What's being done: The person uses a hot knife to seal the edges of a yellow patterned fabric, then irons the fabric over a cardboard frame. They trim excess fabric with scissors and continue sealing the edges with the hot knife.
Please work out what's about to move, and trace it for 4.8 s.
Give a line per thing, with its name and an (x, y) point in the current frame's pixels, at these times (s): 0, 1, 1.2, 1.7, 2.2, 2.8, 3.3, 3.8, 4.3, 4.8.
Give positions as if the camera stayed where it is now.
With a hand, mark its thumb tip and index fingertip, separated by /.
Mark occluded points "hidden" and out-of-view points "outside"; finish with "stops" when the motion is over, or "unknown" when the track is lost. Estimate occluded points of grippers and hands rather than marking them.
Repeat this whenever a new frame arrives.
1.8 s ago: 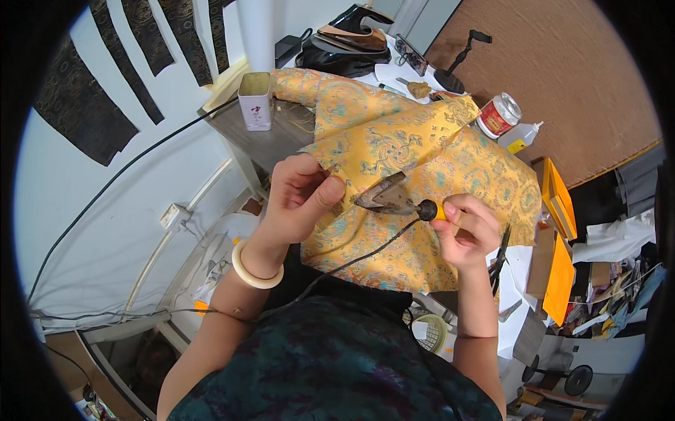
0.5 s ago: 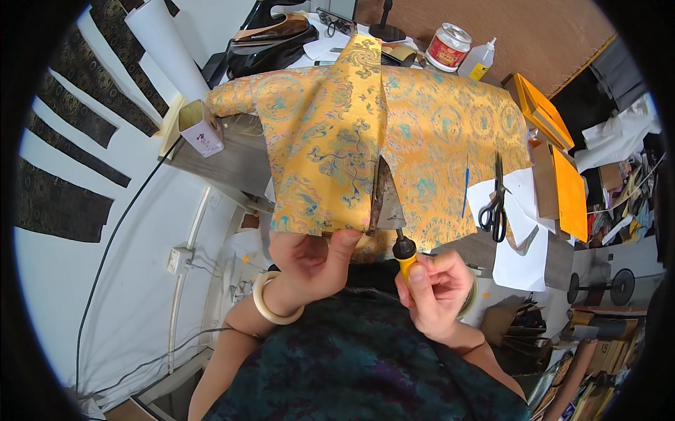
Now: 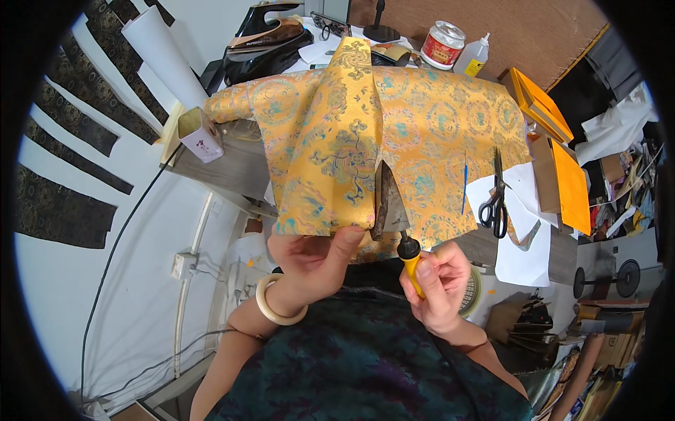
yellow-handled hot knife: (402, 232) (400, 224) (400, 218) (392, 231) (399, 237) (405, 245) (434, 250) (434, 238) (450, 232) (386, 249)
cardboard frame covered in yellow fabric: (337, 145) (357, 136) (341, 120) (310, 133) (314, 134) (316, 143) (324, 138) (319, 139) (319, 135) (305, 135)
left hand: (355, 234)/(347, 201) (353, 123)/(359, 110) (344, 124)/(343, 105) (317, 147)/(312, 127) (322, 152)/(314, 133) (325, 159)/(318, 135) (338, 157)/(329, 132) (335, 149)/(323, 124) (316, 150)/(314, 123) (291, 150)/(295, 127)
right hand: (420, 261)/(425, 267) (417, 256)/(424, 255) (417, 249)/(423, 253) (411, 251)/(416, 253) (416, 254)/(423, 257) (428, 263)/(430, 261) (466, 273)/(479, 269) (478, 268)/(499, 262) (483, 254)/(490, 252) (409, 267)/(413, 272)

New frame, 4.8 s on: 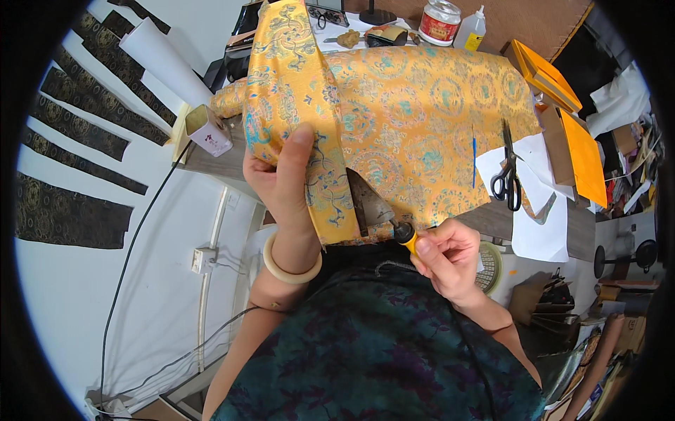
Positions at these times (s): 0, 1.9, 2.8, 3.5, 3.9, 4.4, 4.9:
yellow-handled hot knife: (393, 222) (399, 213) (400, 193) (400, 206) (411, 203) (400, 187) (400, 175)
cardboard frame covered in yellow fabric: (301, 114) (312, 137) (310, 143) (296, 149) (291, 151) (292, 151) (298, 152)
left hand: (288, 129)/(292, 108) (329, 169)/(314, 136) (305, 198)/(302, 136) (332, 186)/(292, 122) (326, 184)/(293, 125) (330, 190)/(292, 122) (320, 188)/(282, 120)
right hand: (418, 239)/(422, 245) (420, 234)/(429, 244) (426, 220)/(429, 218) (418, 230)/(426, 232) (429, 227)/(439, 229) (424, 214)/(434, 224) (430, 202)/(439, 214)

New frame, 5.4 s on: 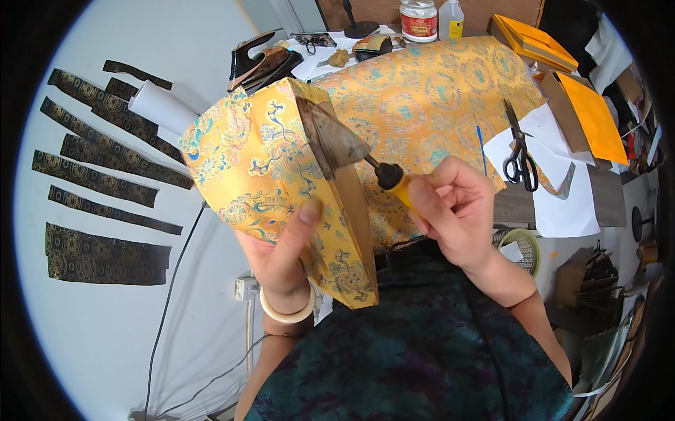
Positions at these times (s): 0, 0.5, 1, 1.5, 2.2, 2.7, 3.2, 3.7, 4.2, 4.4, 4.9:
yellow-handled hot knife: (371, 161) (364, 132) (381, 184) (395, 177) (402, 174) (413, 179) (429, 237) (463, 228) (378, 100) (368, 100) (398, 178)
cardboard frame covered in yellow fabric: (290, 179) (288, 180) (279, 169) (281, 170) (281, 161) (282, 161) (285, 157) (298, 165) (323, 151) (311, 164) (323, 167)
left hand: (304, 206)/(259, 152) (307, 205)/(263, 152) (295, 180)/(264, 142) (308, 179)/(290, 148) (300, 170)/(291, 145) (295, 167)/(291, 143) (292, 157)/(292, 134) (286, 135)/(290, 122) (288, 111)/(310, 100) (311, 203)/(311, 168) (360, 246)/(343, 225)
right hand: (412, 190)/(427, 203) (408, 166)/(420, 179) (417, 198)/(425, 206) (424, 194)/(437, 204) (455, 197)/(466, 186) (467, 206)/(494, 214) (471, 260)/(486, 258) (491, 248)/(519, 246) (414, 86)/(440, 87) (404, 84)/(430, 83) (438, 177)/(474, 157)

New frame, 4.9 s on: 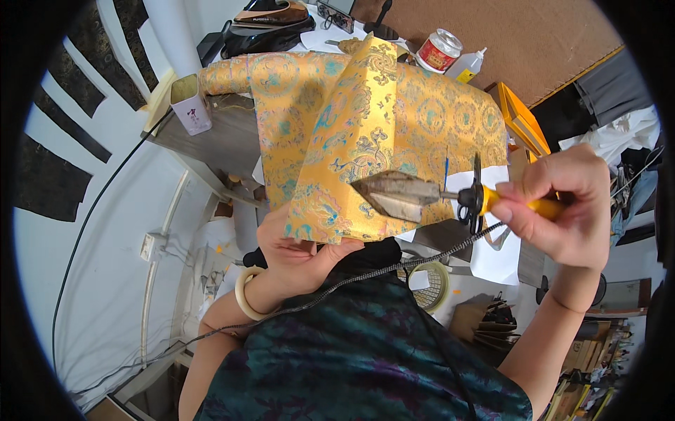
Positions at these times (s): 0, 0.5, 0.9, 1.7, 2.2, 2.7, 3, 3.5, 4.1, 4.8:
yellow-handled hot knife: (450, 196) (454, 184) (448, 175) (433, 59) (418, 83) (411, 85) (410, 90) (415, 110) (412, 130) (407, 171)
cardboard frame covered in yellow fabric: (350, 147) (347, 143) (344, 137) (340, 136) (353, 134) (339, 127) (343, 128) (351, 132) (356, 137) (352, 132)
left hand: (360, 244)/(350, 216) (357, 241)/(345, 207) (361, 241)/(346, 199) (355, 236)/(343, 201) (360, 44)/(378, 55) (364, 48)/(377, 42) (364, 47)/(378, 43) (378, 58)/(381, 47) (372, 73)/(371, 60) (334, 111)/(361, 109)
right hand: (495, 211)/(522, 208) (498, 197)/(521, 206) (491, 192)/(514, 191) (461, 65)/(473, 80) (441, 109)/(438, 125) (430, 107)/(433, 127) (425, 111)/(431, 131) (438, 135)/(439, 152) (437, 157)/(434, 172) (437, 200)/(437, 210)

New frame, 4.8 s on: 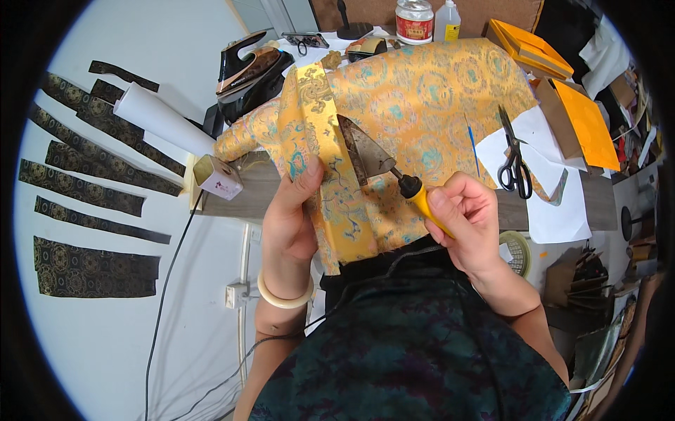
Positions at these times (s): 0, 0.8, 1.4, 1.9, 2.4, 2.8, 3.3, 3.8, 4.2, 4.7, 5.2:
yellow-handled hot knife: (397, 174) (415, 217) (424, 235) (433, 163) (252, 102) (197, 168) (191, 182) stops
cardboard frame covered in yellow fabric: (325, 163) (323, 175) (325, 169) (330, 172) (147, 290) (176, 346) (256, 326) (269, 310) (271, 310) (310, 200) (335, 194)
left hand: (296, 157)/(328, 137) (315, 211)/(337, 168) (321, 200)/(344, 169) (380, 255)/(367, 206) (180, 352)/(139, 336) (172, 354)/(156, 350) (235, 314)/(224, 303) (245, 297)/(237, 287) (261, 293)/(251, 287) (387, 251)/(389, 226) (376, 175)/(373, 174)
right hand: (429, 195)/(435, 205) (440, 237)/(443, 240) (446, 251)/(449, 249) (453, 197)/(456, 188) (281, 113)/(277, 103) (184, 158)/(190, 160) (176, 157)/(177, 154) (249, 246)/(255, 222) (175, 246)/(178, 240) (398, 132)/(366, 139) (472, 127)/(465, 127)

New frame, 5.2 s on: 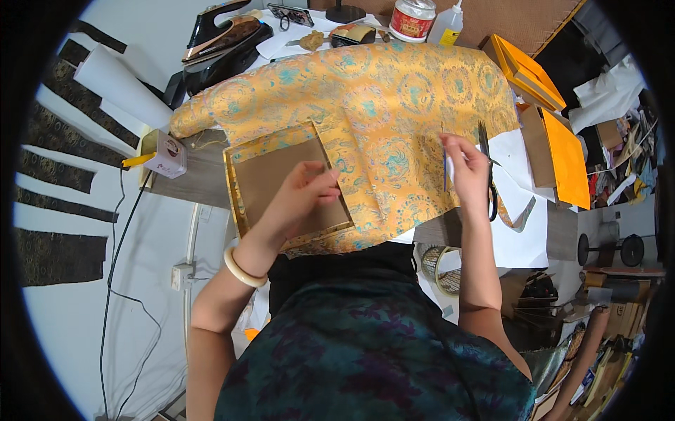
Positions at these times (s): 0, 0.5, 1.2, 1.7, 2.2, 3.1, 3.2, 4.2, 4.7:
black and copper clothes iron: (221, 34) (221, 34) (221, 34) (221, 34) (227, 32) (381, 107) (382, 112) (371, 117) (371, 117)
left hand: (338, 174)/(334, 170) (340, 133)/(339, 137) (351, 134)/(355, 135) (277, 172)/(256, 158) (234, 176)/(227, 170) (320, 124)/(321, 131) (319, 124)/(321, 131) (297, 113)/(315, 125) (299, 115)/(317, 126)
right hand: (450, 140)/(442, 137) (500, 187)/(500, 184) (225, 64)/(231, 61) (165, 108)/(172, 106) (221, 14)/outside (369, 87)/(375, 62) (370, 90)/(377, 68) (348, 104)/(361, 83) (351, 103)/(361, 82)

